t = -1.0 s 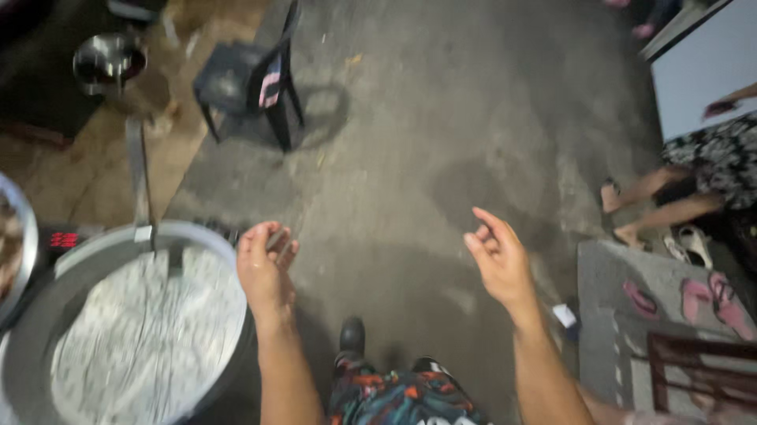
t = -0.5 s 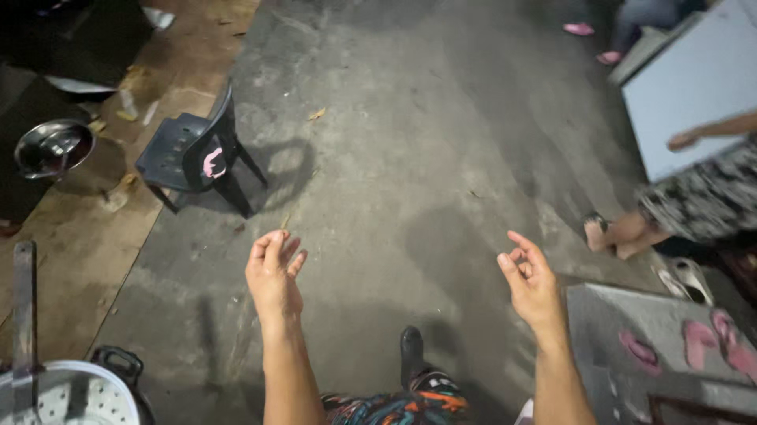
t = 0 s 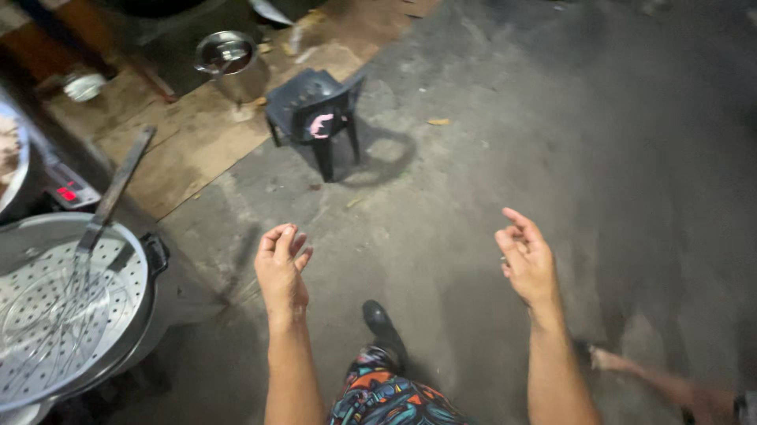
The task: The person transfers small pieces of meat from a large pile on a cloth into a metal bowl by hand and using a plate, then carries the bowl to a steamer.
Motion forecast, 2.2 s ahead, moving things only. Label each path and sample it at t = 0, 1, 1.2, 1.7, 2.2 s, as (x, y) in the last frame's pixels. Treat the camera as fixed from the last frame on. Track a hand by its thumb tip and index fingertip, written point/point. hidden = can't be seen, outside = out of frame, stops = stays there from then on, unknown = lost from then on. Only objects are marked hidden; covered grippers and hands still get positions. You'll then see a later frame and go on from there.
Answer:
left hand: (289, 231)/(291, 230) (336, 216)/(339, 217) (339, 202)/(340, 203) (349, 195)/(349, 196) (348, 194)/(348, 195)
right hand: (502, 236)/(508, 213) (435, 155)/(424, 153) (417, 137)/(406, 134) (415, 142)/(406, 140) (399, 142)/(392, 143)

